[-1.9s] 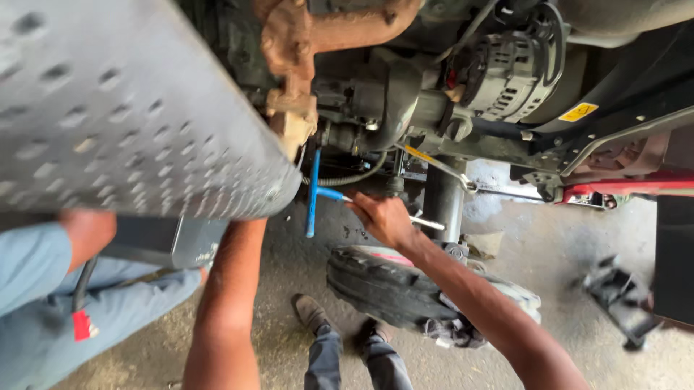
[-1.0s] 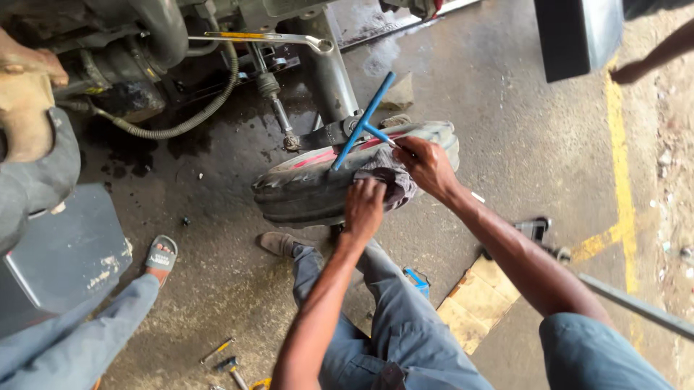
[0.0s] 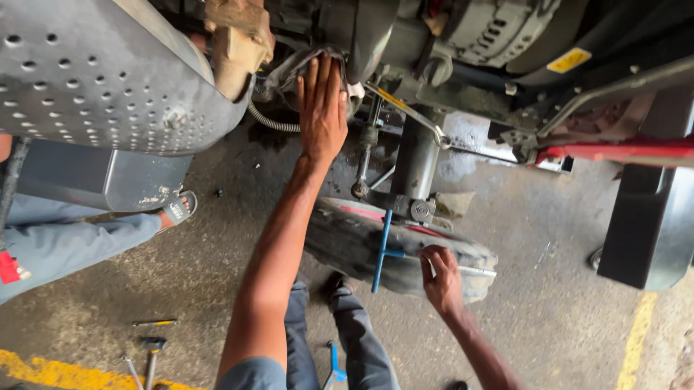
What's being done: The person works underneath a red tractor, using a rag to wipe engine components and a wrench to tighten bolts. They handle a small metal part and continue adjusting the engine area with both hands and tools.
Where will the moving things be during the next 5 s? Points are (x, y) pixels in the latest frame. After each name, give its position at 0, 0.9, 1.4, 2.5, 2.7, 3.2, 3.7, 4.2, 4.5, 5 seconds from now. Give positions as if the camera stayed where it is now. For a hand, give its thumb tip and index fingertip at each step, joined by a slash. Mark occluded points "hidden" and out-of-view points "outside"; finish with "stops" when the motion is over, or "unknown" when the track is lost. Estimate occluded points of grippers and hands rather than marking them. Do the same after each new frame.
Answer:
blue T-handle socket wrench: (403, 256) (395, 244) stops
grey cloth rag: (304, 74) (315, 28) (259, 118) (296, 71) (304, 93) (338, 64) (342, 36) (352, 133) (318, 96) (275, 101)
left hand: (332, 97)/(327, 75) (311, 84)/(319, 62) (260, 123)/(264, 114) (288, 73)/(285, 63) (288, 92)/(295, 86) (319, 66)/(337, 57) (360, 63)/(349, 33) (354, 143)/(351, 125) (322, 74)/(332, 74) (260, 113)/(271, 100)
right hand: (422, 257)/(421, 252) (324, 9)/outside (329, 3)/outside outside outside (326, 1)/outside outside outside (329, 8)/outside (323, 19)/(323, 7)

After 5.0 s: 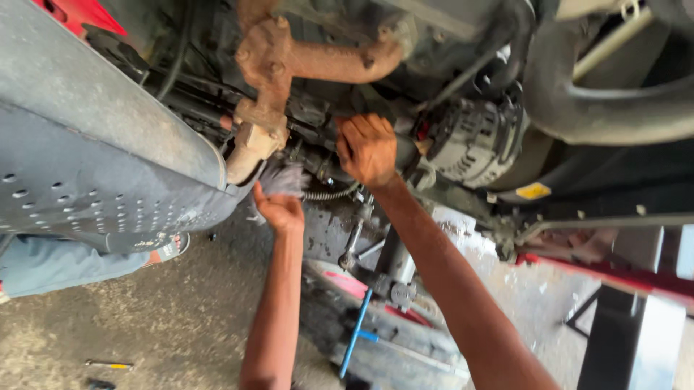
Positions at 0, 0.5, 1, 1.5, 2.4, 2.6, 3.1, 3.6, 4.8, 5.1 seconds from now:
grey cloth rag: (282, 182) (301, 205) (323, 230) (368, 313) (351, 299) (329, 315) (331, 290) (353, 347) stops
ring spanner with yellow band: hidden hidden (400, 226) (400, 226) (400, 226) (400, 226) (400, 226) (404, 218) (391, 222) (418, 211)
left hand: (265, 184)/(278, 173) (253, 130)/(259, 120) (317, 246)/(332, 225) (367, 317)/(368, 299) (410, 363)/(408, 323) (339, 340)/(341, 309) (347, 303)/(351, 293) (342, 255)/(354, 244) (320, 166)/(344, 149) (320, 163)/(343, 145)
right hand: (340, 133)/(341, 124) (345, 142)/(343, 128) (351, 187)/(340, 179) (385, 264)/(382, 239) (433, 337)/(392, 274) (455, 226)/(419, 207) (360, 376)/(352, 340) (409, 234)/(418, 218) (397, 240)/(384, 230) (420, 216)/(413, 221)

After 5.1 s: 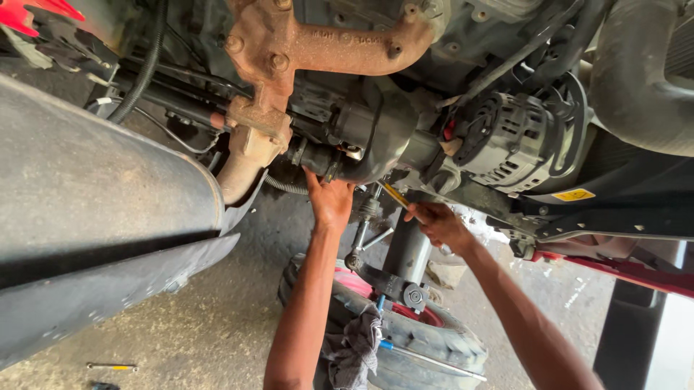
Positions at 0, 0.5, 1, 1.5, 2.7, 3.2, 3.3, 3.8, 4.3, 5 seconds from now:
ring spanner with yellow band: (412, 210) (347, 238) (418, 202) (351, 233) (342, 237) (402, 208) (382, 220) (407, 200) (382, 228) (389, 223)
left hand: (305, 166)/(328, 143) (300, 171)/(321, 147) (299, 171)/(331, 147) (298, 172)/(330, 148) (294, 170)/(327, 147) (296, 165)/(322, 140) (294, 165)/(320, 141) (292, 171)/(318, 145) (289, 169)/(317, 144) (286, 174)/(313, 147)
right hand: (415, 214)/(407, 219) (349, 239)/(342, 243) (415, 206)/(412, 218) (355, 250)/(348, 239) (344, 238)/(336, 243) (404, 217)/(403, 224) (383, 230)/(377, 234) (400, 208)/(395, 209) (393, 233)/(383, 229) (397, 214)/(393, 220)

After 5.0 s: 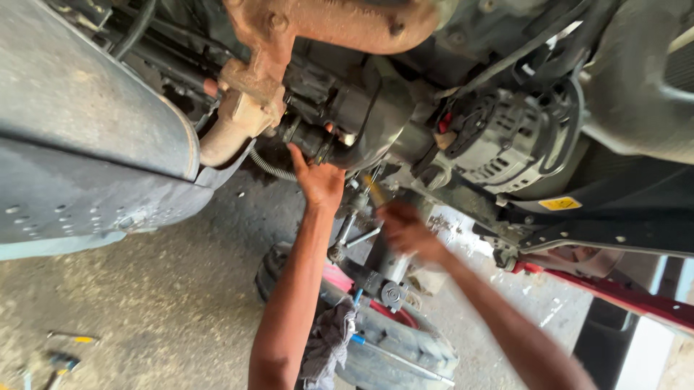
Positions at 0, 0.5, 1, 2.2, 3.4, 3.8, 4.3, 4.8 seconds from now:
ring spanner with yellow band: (386, 208) (378, 212) (394, 207) (409, 193) (398, 187) (371, 210) (378, 211) (373, 223)
right hand: (395, 202)/(390, 207) (383, 224)/(378, 224) (393, 210)/(389, 216) (404, 194)/(402, 198) (393, 184)/(396, 197) (369, 204)/(367, 217) (365, 208)/(367, 215) (375, 253)/(383, 232)

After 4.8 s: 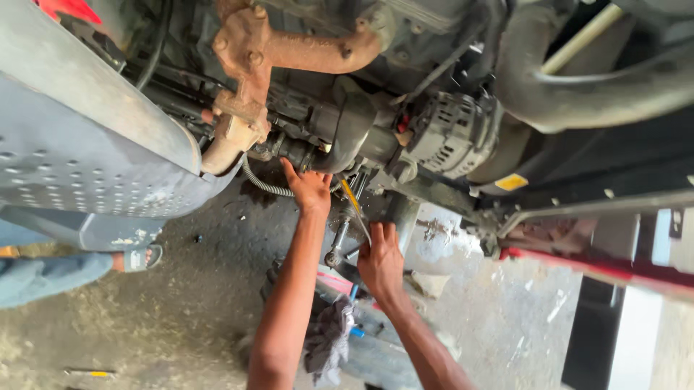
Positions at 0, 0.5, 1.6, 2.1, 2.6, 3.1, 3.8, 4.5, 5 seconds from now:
ring spanner with yellow band: (361, 220) (378, 194) (387, 184) (339, 211) (355, 205) (361, 208) (367, 200) (363, 198) (361, 196)
left hand: (280, 161)/(306, 144) (297, 143)/(307, 138) (285, 144)/(314, 133) (286, 145)/(301, 133) (285, 141)/(310, 127) (297, 155)/(320, 148) (365, 207)/(371, 215) (369, 210)/(371, 214) (371, 206)/(373, 212)
right hand: (368, 246)/(371, 226) (395, 218)/(395, 212) (408, 203)/(408, 192) (347, 243)/(350, 238) (364, 234)/(370, 228) (368, 229)/(377, 230) (373, 220)/(383, 223) (370, 221)/(381, 225) (371, 218)/(382, 219)

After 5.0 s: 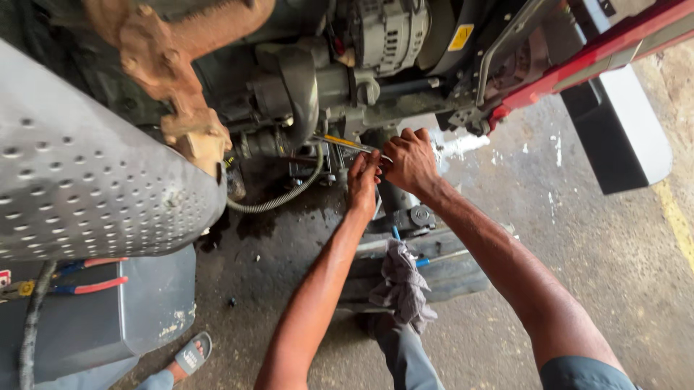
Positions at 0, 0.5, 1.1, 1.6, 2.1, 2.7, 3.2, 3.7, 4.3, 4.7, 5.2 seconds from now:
ring spanner with yellow band: (362, 148) (363, 148) (363, 144) (364, 154) (356, 148) (328, 203) (324, 217) (326, 218) (340, 207) (356, 212) (373, 193)
left hand: (376, 153)/(379, 159) (378, 155)/(379, 163) (378, 150)/(381, 156) (373, 163)/(372, 176) (329, 195)/(339, 193) (299, 176)/(301, 169) (308, 184)/(315, 178) (305, 185)/(305, 179) (307, 180)/(305, 177) (331, 209)/(356, 195) (345, 215)/(348, 199)
right hand: (381, 162)/(391, 157) (384, 163)/(392, 158) (383, 160)/(392, 154) (378, 182)/(387, 150) (377, 154)/(382, 156) (341, 221)/(340, 233) (325, 235)/(324, 242) (338, 249)/(334, 246) (348, 216)/(342, 222) (354, 220)/(363, 227) (369, 179)/(380, 204)

